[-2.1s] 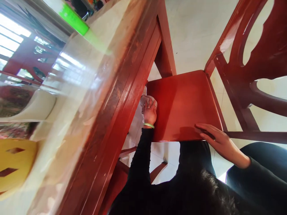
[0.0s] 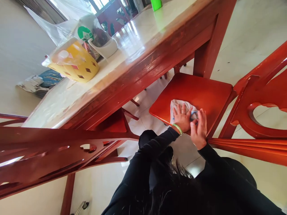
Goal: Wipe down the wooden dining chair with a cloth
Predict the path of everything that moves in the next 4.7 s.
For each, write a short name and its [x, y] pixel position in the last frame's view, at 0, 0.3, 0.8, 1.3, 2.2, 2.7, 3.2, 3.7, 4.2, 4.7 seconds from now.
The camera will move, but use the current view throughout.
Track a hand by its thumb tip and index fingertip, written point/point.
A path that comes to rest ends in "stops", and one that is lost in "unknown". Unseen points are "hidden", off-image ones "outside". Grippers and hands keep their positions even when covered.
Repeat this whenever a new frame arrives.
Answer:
white and blue cloth: [183, 111] [177, 114] [174, 116] [205, 96] [157, 107] [187, 111] [213, 97] [212, 98] [214, 91] [214, 93]
left hand: [196, 121]/[193, 109] [180, 118]/[181, 110] [182, 123]/[181, 115] [211, 102]/[215, 93] [158, 106]/[155, 101] [196, 121]/[200, 112] [222, 99]/[226, 88] [200, 96]/[202, 88] [199, 98]/[196, 90] [198, 98]/[196, 90]
right hand: [192, 122]/[198, 109] [195, 123]/[201, 110] [203, 127]/[210, 112] [200, 124]/[207, 112] [199, 124]/[204, 112] [192, 128]/[200, 113] unknown

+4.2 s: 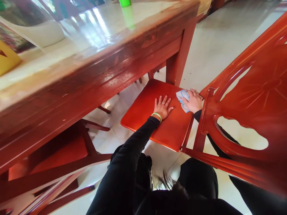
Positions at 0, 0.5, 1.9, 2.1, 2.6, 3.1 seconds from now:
white and blue cloth: [185, 100] [185, 102] [185, 112] [186, 109] [183, 119] [185, 101]
right hand: [184, 99]/[187, 92] [180, 101]/[186, 92] [181, 113]/[186, 104] [181, 109]/[186, 100] [180, 121]/[182, 110] [180, 103]/[187, 94]

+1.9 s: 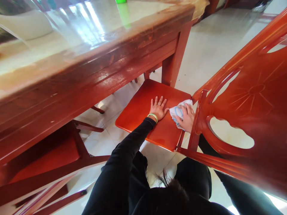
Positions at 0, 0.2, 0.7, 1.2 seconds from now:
white and blue cloth: [180, 112] [181, 109] [178, 120] [180, 102]
right hand: [176, 114]/[181, 105] [176, 110]/[180, 101] [175, 121]/[177, 111] [175, 103]/[181, 95]

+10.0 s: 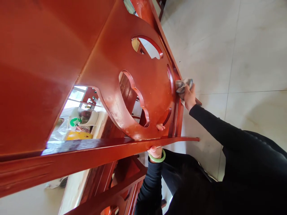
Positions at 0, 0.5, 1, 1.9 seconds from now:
white and blue cloth: [184, 87] [182, 96] [175, 132] [182, 133]
right hand: [184, 86]/[182, 85] [178, 99]/[175, 92] [177, 135]/[175, 129] [182, 136]/[180, 134]

